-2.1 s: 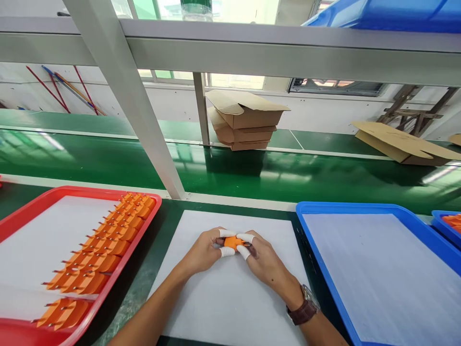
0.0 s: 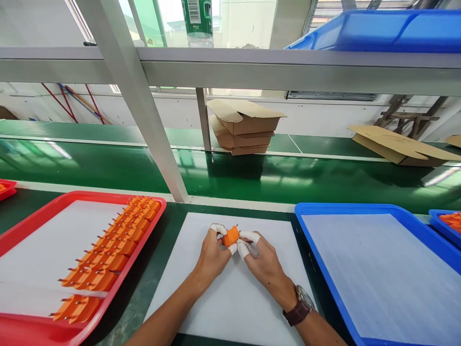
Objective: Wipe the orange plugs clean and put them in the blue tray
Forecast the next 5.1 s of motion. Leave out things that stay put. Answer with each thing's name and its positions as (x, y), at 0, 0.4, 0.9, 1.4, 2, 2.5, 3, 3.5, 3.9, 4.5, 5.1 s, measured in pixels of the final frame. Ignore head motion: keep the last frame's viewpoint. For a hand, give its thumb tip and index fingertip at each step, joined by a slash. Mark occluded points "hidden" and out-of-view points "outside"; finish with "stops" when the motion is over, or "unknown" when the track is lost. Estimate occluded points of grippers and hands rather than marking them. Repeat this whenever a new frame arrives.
small white wiping cloth: (241, 245) (238, 245) (243, 240) (247, 235) (247, 238) (249, 238) (244, 241) (238, 247) (247, 237) stops
left hand: (234, 244)/(225, 235) (234, 241)/(224, 234) (237, 242)/(228, 230) (236, 249)/(236, 233) (243, 251)/(243, 233) (243, 252)/(241, 228) (239, 241)/(235, 226) (233, 243)/(233, 227) (236, 243)/(235, 227) (239, 244)/(235, 225) (237, 248)/(240, 230)
right hand: (245, 245)/(239, 235) (245, 248)/(235, 243) (248, 243)/(241, 238) (249, 235)/(244, 233) (247, 237)/(243, 234) (248, 237)/(243, 232) (246, 241)/(240, 235) (246, 248)/(233, 241) (252, 240)/(243, 231) (250, 241)/(241, 233) (252, 240)/(240, 236)

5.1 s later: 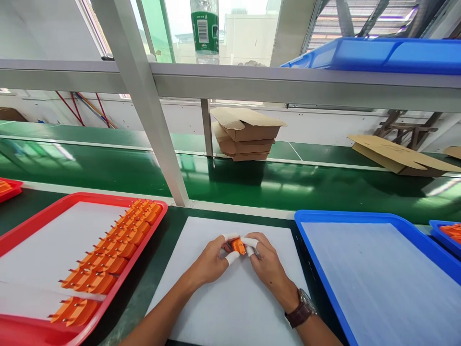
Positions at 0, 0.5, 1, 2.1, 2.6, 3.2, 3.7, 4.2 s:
orange plug: (239, 246) (238, 243) (232, 238) (224, 235) (225, 234) (231, 237) (223, 237) (229, 238)
small white wiping cloth: (248, 246) (247, 246) (245, 242) (238, 246) (238, 245) (238, 246) stops
left hand: (237, 253)/(240, 236) (242, 258)/(240, 234) (238, 241)/(235, 235) (221, 229)/(227, 230) (218, 227)/(227, 228) (227, 236)/(227, 235) (226, 246)/(226, 225) (227, 250)/(229, 229)
right hand: (252, 246)/(240, 241) (249, 247)/(239, 238) (247, 243)/(241, 237) (249, 254)/(235, 246) (247, 254)/(238, 243) stops

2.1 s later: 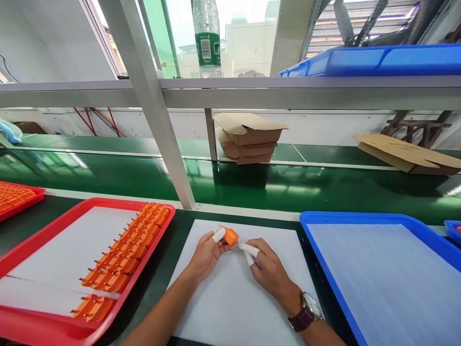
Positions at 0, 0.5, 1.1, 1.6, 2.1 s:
left hand: (227, 230)/(232, 231) (224, 228)/(232, 229) (233, 237)/(233, 236) (232, 248)/(231, 227) (233, 252)/(235, 230)

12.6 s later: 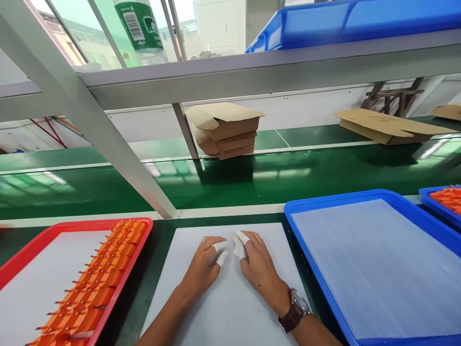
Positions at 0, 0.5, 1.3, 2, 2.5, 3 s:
left hand: (224, 253)/(231, 245) (226, 259)/(236, 251) (222, 258)/(232, 255) (215, 256)/(225, 253) (225, 256)/(226, 257) (219, 251)/(226, 246)

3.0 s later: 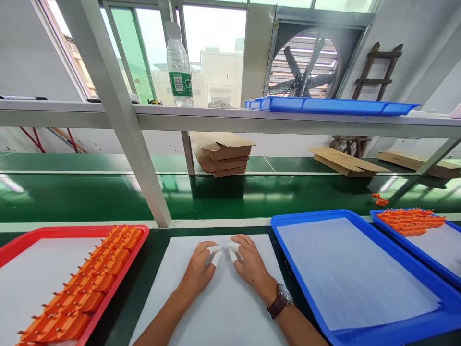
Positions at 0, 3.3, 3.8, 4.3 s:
small white wiping cloth: (225, 247) (238, 251) stops

